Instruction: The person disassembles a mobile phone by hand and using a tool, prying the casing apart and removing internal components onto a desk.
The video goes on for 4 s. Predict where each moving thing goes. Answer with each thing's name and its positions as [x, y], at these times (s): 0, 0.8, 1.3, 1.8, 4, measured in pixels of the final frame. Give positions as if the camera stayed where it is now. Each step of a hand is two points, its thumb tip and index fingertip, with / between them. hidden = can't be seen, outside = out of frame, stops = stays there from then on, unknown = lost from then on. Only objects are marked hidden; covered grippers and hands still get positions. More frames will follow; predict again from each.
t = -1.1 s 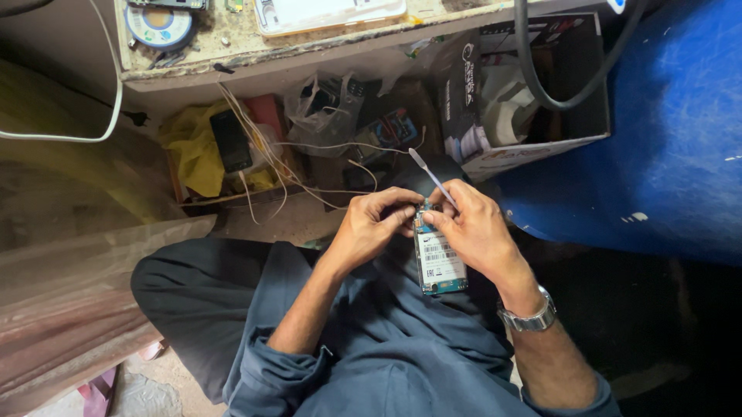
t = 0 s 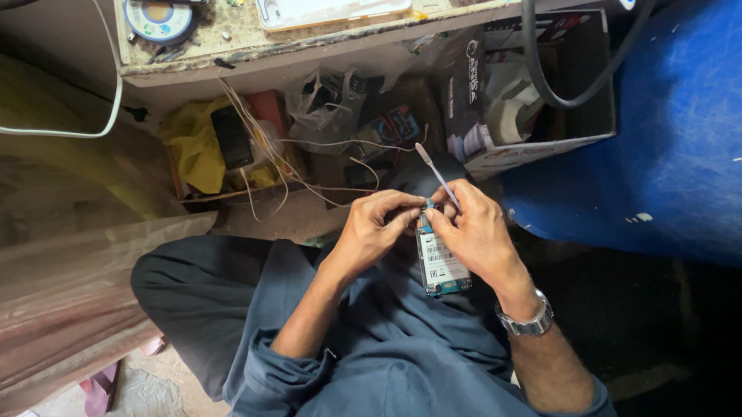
opened mobile phone with exposed circuit board: [442, 249] [443, 249] [441, 246] [441, 244] [385, 258]
thin metal pry tool: [438, 177] [439, 174] [479, 202] [480, 202] hidden
left hand: [414, 212]/[420, 202] [413, 211]/[419, 195] [412, 240]/[406, 206] [415, 239]/[407, 208] [372, 257]/[372, 219]
right hand: [432, 212]/[441, 200] [429, 211]/[438, 203] [461, 224]/[463, 219] [462, 224]/[463, 219] outside

